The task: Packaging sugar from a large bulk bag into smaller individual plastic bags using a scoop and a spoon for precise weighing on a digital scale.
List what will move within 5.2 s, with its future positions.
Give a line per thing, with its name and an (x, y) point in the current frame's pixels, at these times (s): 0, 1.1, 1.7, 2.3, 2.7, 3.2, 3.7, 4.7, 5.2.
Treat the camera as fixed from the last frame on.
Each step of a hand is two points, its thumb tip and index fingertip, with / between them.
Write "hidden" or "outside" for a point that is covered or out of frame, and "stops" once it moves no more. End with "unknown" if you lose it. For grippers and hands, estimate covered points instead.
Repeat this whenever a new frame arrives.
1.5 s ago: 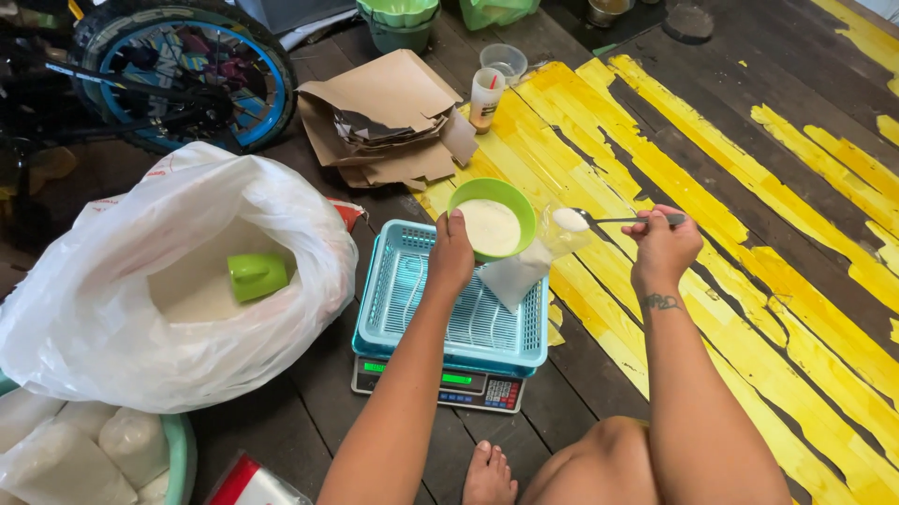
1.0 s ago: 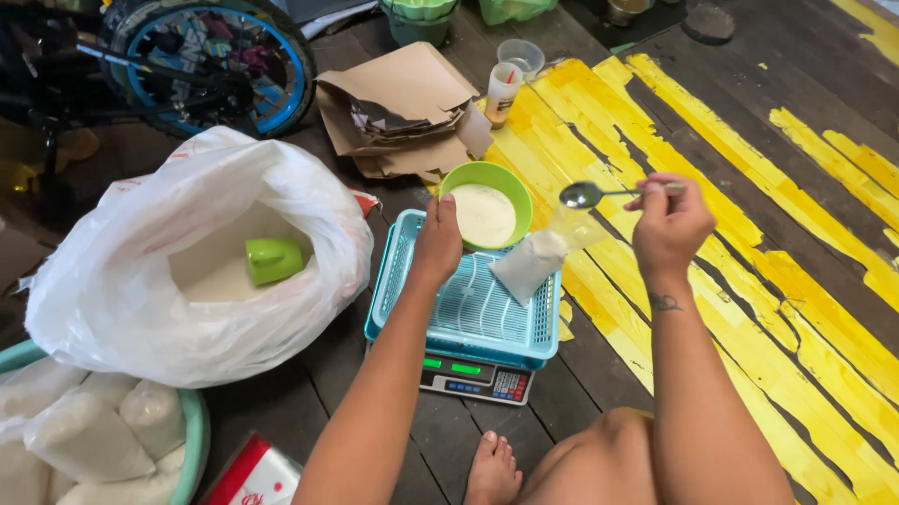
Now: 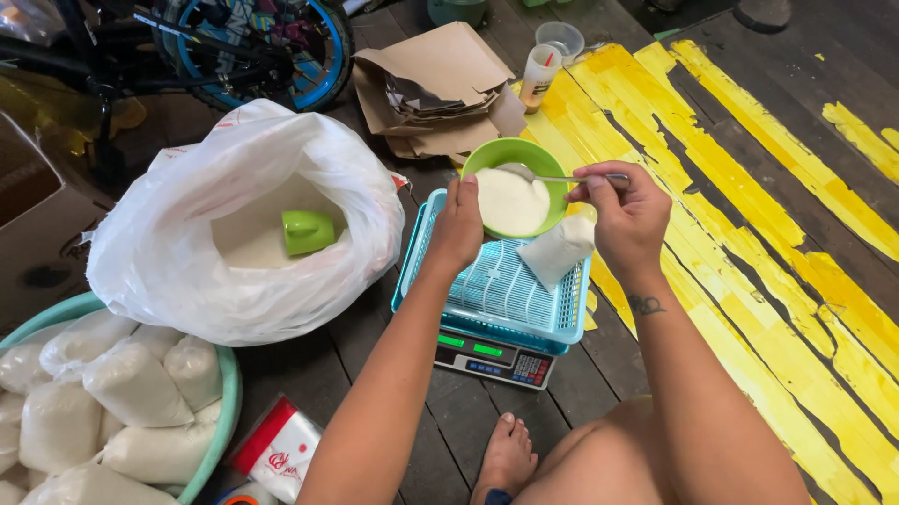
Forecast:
green plastic bowl: (514, 188) (566, 196) (548, 201) (537, 197) (546, 199) (547, 197) (558, 194) (561, 200) (545, 197)
metal spoon: (559, 178) (637, 184) (677, 202) (650, 200) (628, 176) (600, 174) (625, 184) (675, 193) (670, 211)
left hand: (469, 173)/(467, 180) (532, 179)/(524, 188) (515, 187)/(508, 195) (502, 185)/(495, 192) (509, 184)/(503, 189) (505, 184)/(501, 194) (520, 180)/(512, 189) (529, 186)/(518, 196) (512, 184)/(503, 193)
right hand: (594, 174)/(585, 168) (687, 180)/(689, 173) (722, 202)/(725, 195) (677, 194)/(671, 187) (669, 168)/(668, 163) (630, 179)/(620, 174) (663, 177)/(661, 168) (722, 193)/(725, 185) (713, 209)/(713, 202)

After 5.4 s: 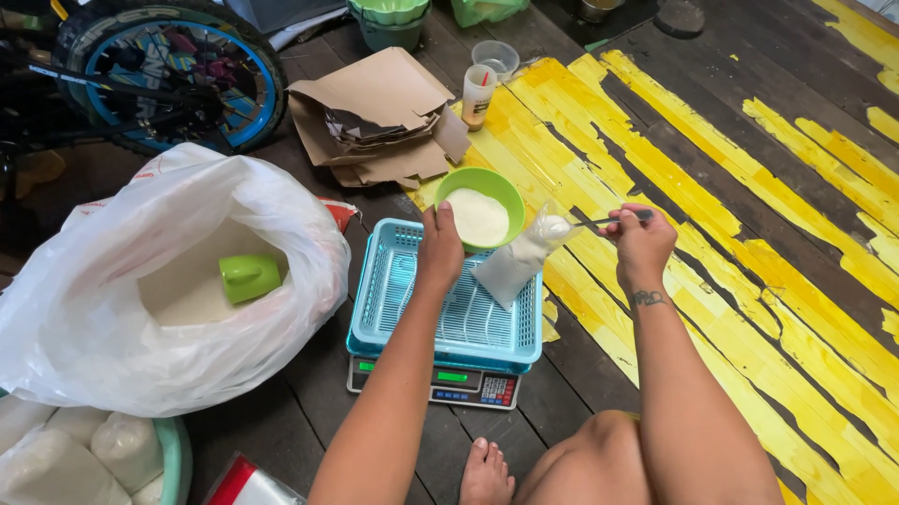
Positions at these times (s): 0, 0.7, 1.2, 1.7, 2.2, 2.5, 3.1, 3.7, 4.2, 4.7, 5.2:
green plastic bowl: (479, 208) (419, 183) (421, 182) (426, 185) (434, 191) (435, 192) (426, 186) (426, 183) (480, 225) (503, 233) (480, 221)
metal spoon: (597, 222) (580, 213) (580, 213) (586, 213) (577, 226) (592, 220) (593, 219) (595, 219) (609, 218) (619, 198) (617, 184)
left hand: (443, 201)/(439, 209) (370, 179)/(381, 178) (371, 179)/(382, 179) (377, 176)/(385, 184) (387, 184)/(394, 190) (389, 184)/(395, 191) (376, 178)/(382, 184) (377, 177)/(383, 183) (439, 216)/(440, 222) (466, 221)/(466, 229) (440, 212)/(439, 219)
right hand: (625, 210)/(624, 206) (605, 196)/(598, 193) (602, 198)/(597, 194) (612, 205)/(606, 199) (603, 211)/(600, 207) (622, 208)/(621, 203) (626, 207)/(625, 202) (625, 207)/(624, 201) (647, 213)/(650, 207) (661, 195)/(667, 190) (659, 179)/(659, 172)

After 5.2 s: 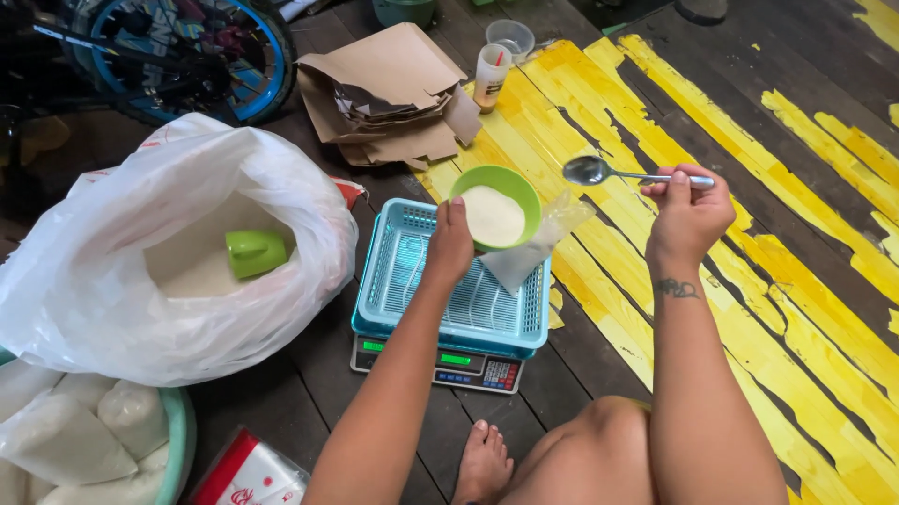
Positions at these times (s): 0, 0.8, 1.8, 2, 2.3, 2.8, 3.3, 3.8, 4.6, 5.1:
green plastic bowl: (494, 208) (441, 186) (432, 174) (432, 174) (433, 175) (432, 173) (433, 172) (440, 191) (405, 289) (306, 398)
metal spoon: (636, 175) (593, 213) (609, 209) (610, 209) (608, 209) (610, 206) (612, 207) (632, 206) (427, 275) (317, 385)
left hand: (455, 197)/(452, 205) (392, 180)/(396, 184) (380, 167)/(385, 173) (379, 168)/(387, 174) (379, 169)/(386, 174) (378, 167)/(384, 173) (380, 164)/(386, 170) (391, 186)/(403, 186) (353, 279)/(356, 280) (274, 409)/(283, 407)
right hand: (681, 171)/(681, 164) (621, 201)/(619, 198) (644, 200)/(644, 196) (644, 199)/(645, 195) (645, 196)/(644, 194) (646, 196)/(646, 193) (647, 196)/(647, 193) (670, 209)/(672, 199) (466, 266)/(452, 261) (550, 199)/(547, 178)

